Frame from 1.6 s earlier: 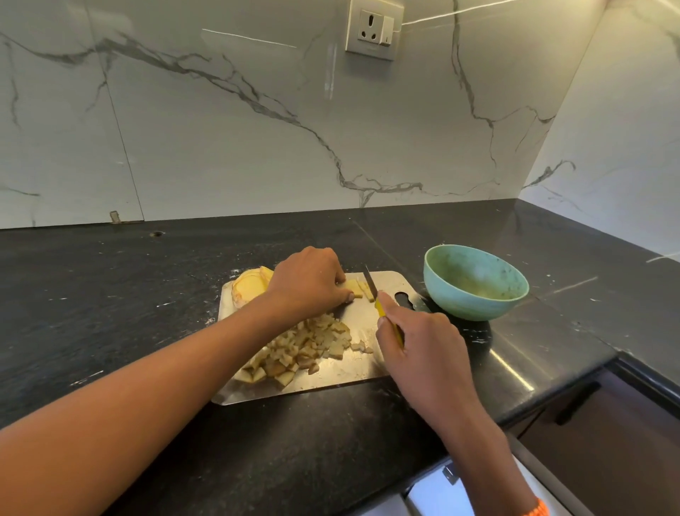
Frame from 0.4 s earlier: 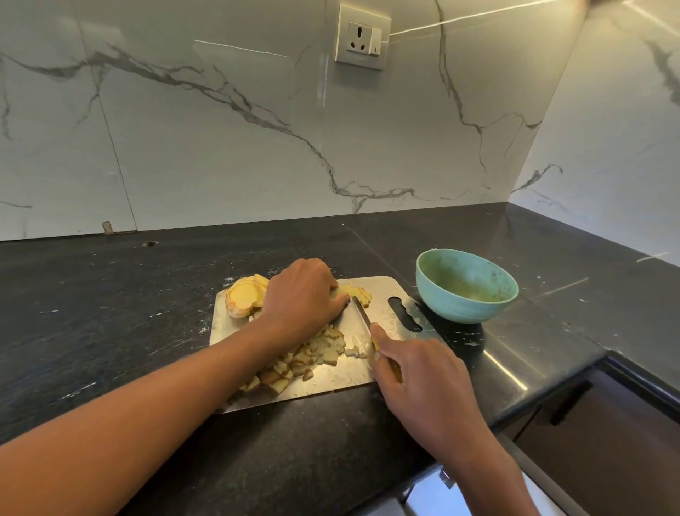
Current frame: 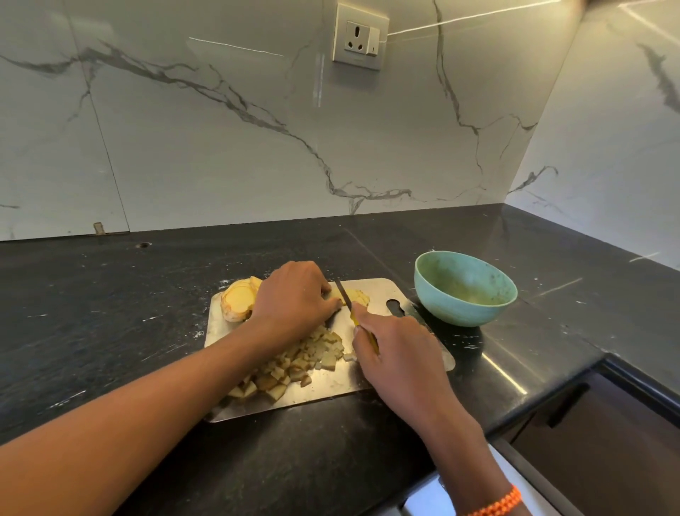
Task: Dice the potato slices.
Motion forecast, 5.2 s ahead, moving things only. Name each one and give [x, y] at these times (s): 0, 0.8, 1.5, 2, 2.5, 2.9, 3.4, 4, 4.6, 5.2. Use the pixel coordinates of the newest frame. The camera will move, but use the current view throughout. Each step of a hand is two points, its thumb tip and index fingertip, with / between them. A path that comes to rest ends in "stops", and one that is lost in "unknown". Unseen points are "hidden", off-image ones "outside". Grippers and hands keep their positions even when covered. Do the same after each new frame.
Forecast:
yellow-handled knife: [354, 314] [366, 337] [348, 313] [354, 328] [352, 312] [342, 316] [345, 323] [396, 312] [379, 321] [346, 327]
bunch of cut potato strips: [350, 297] [350, 297] [350, 297] [350, 297] [350, 297] [350, 297] [350, 297] [350, 297] [346, 313] [322, 325]
left hand: [339, 295]/[324, 301] [340, 294]/[323, 296] [330, 291]/[321, 286] [335, 290]/[323, 289] [314, 282]/[313, 281] [317, 285]/[316, 283] [324, 290]/[314, 297] [323, 278]/[328, 279] [322, 285]/[345, 297] [304, 283]/[328, 273]
right hand: [356, 321]/[348, 290] [371, 349]/[362, 311] [350, 316]/[341, 290] [360, 337]/[351, 300] [355, 322]/[348, 290] [346, 321]/[338, 291] [349, 331]/[340, 300] [405, 325]/[398, 298] [389, 331]/[381, 306] [355, 337]/[347, 310]

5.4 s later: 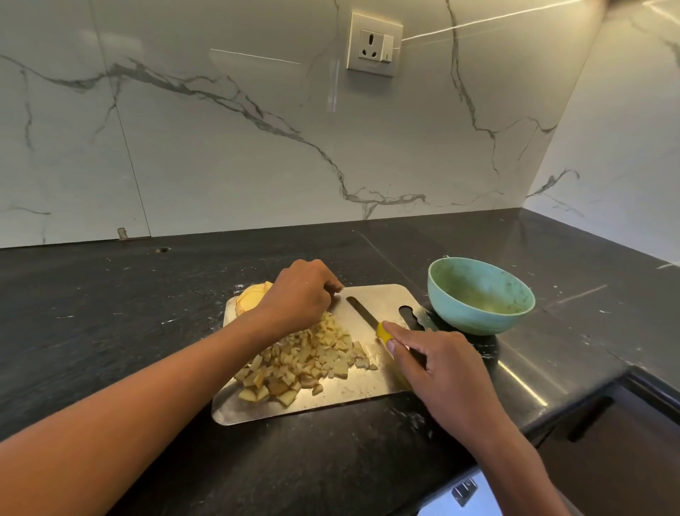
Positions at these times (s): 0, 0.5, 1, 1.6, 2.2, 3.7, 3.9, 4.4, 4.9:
yellow-handled knife: [381, 331] [371, 324] [367, 319] [367, 319] [390, 310] [381, 322] [383, 321] [390, 337] [391, 324]
oval potato slice: hidden [289, 299] [294, 302] [292, 297] [313, 266] [359, 307] stops
left hand: [321, 288]/[341, 279] [309, 275]/[325, 275] [295, 296]/[303, 294] [298, 303]/[298, 285] [312, 249]/[322, 247] [368, 310]/[360, 288] [369, 310]/[360, 288] [369, 310]/[357, 294] [368, 311]/[353, 296]
right hand: [391, 341]/[384, 315] [388, 337]/[381, 312] [384, 333]/[383, 307] [383, 332]/[383, 307] [413, 313]/[404, 299] [384, 328]/[376, 296] [383, 327]/[376, 292] [390, 348]/[384, 310] [393, 338]/[384, 299]

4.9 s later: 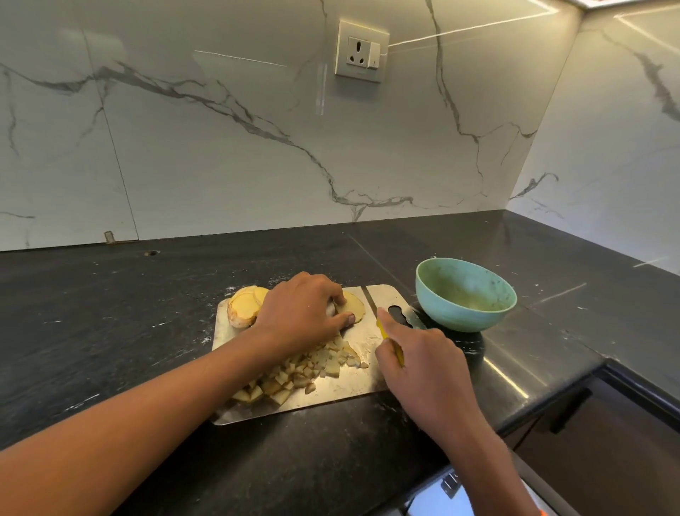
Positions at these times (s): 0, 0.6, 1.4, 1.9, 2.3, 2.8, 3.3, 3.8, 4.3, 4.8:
yellow-handled knife: [380, 322] [367, 325] [376, 339] [369, 319] [367, 329] [381, 348] [365, 319] [367, 336] [383, 348] [369, 317]
right hand: [383, 336]/[374, 299] [371, 333]/[362, 302] [375, 350]/[368, 315] [369, 321]/[361, 291] [367, 337]/[360, 306] [378, 361]/[371, 325] [365, 323]/[357, 293] [369, 346]/[361, 312] [383, 360]/[375, 327] [369, 324]/[372, 313]

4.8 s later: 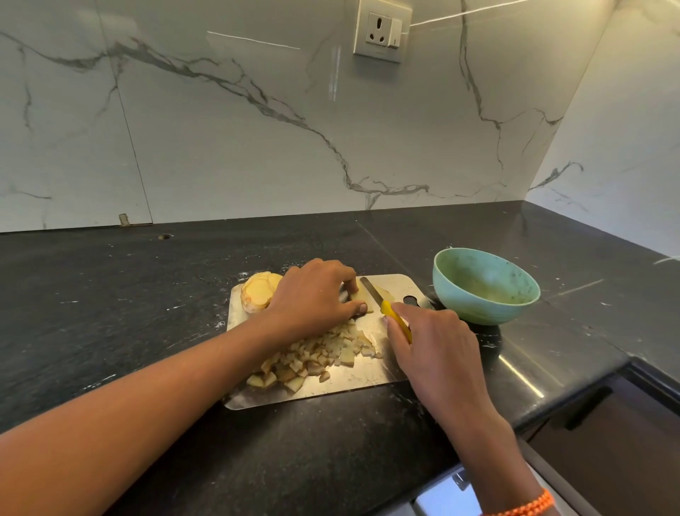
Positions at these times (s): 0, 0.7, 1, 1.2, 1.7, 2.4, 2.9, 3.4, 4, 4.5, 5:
yellow-handled knife: [386, 306] [378, 305] [379, 303] [377, 306] [388, 329] [383, 318] [375, 306] [385, 327] [407, 342] [378, 306] [373, 312]
right hand: [386, 314]/[388, 303] [378, 312]/[381, 296] [381, 308]/[379, 289] [378, 309]/[373, 290] [384, 334]/[380, 314] [379, 321]/[377, 303] [375, 308]/[370, 290] [385, 333]/[379, 316] [407, 355]/[400, 335] [376, 309]/[372, 290] [372, 312]/[365, 295]

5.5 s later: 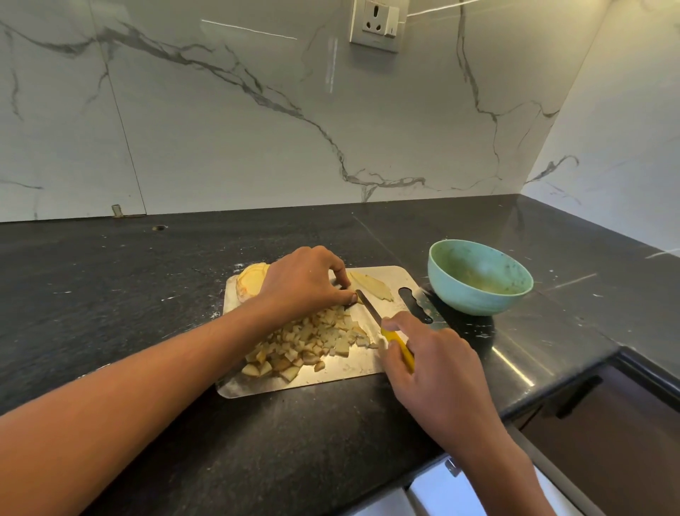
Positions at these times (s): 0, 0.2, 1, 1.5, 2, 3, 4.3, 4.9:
yellow-handled knife: [386, 329] [400, 334] [365, 296] [365, 305] [392, 332] [407, 296] [394, 305] [394, 303]
left hand: [361, 289]/[346, 283] [362, 290]/[348, 282] [355, 281]/[345, 278] [354, 278]/[344, 277] [354, 282]/[344, 280] [361, 279]/[381, 267] [370, 275]/[365, 276] [370, 275]/[362, 272]
right hand: [386, 338]/[377, 316] [398, 347]/[391, 325] [364, 298]/[359, 280] [364, 308]/[357, 290] [392, 340]/[384, 320] [411, 305]/[405, 288] [391, 307]/[386, 285] [394, 305]/[390, 281]

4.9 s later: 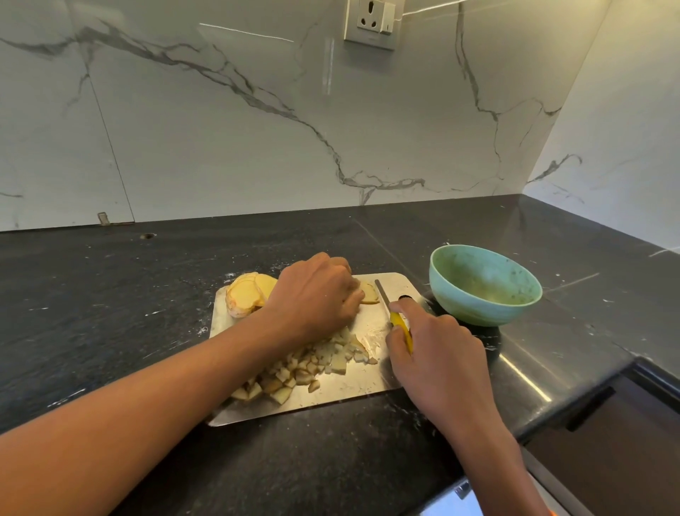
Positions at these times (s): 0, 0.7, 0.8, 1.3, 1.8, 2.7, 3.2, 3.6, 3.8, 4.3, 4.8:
yellow-handled knife: [394, 316] [395, 315] [395, 315] [388, 311] [385, 313] [393, 336] [398, 319] [376, 311] [377, 312] [375, 313] [394, 339]
left hand: [368, 285]/[360, 280] [369, 291]/[363, 266] [366, 290]/[365, 263] [367, 292]/[360, 277] [368, 287]/[354, 282] [368, 285]/[352, 281] [363, 288]/[346, 277] stops
right hand: [394, 319]/[389, 292] [396, 316]/[389, 290] [396, 316]/[389, 291] [393, 312]/[386, 279] [387, 314]/[381, 284] [398, 348]/[386, 308] [401, 333]/[393, 294] [381, 313]/[372, 284] [382, 314]/[374, 285] [375, 317]/[367, 290] [402, 352]/[387, 313]

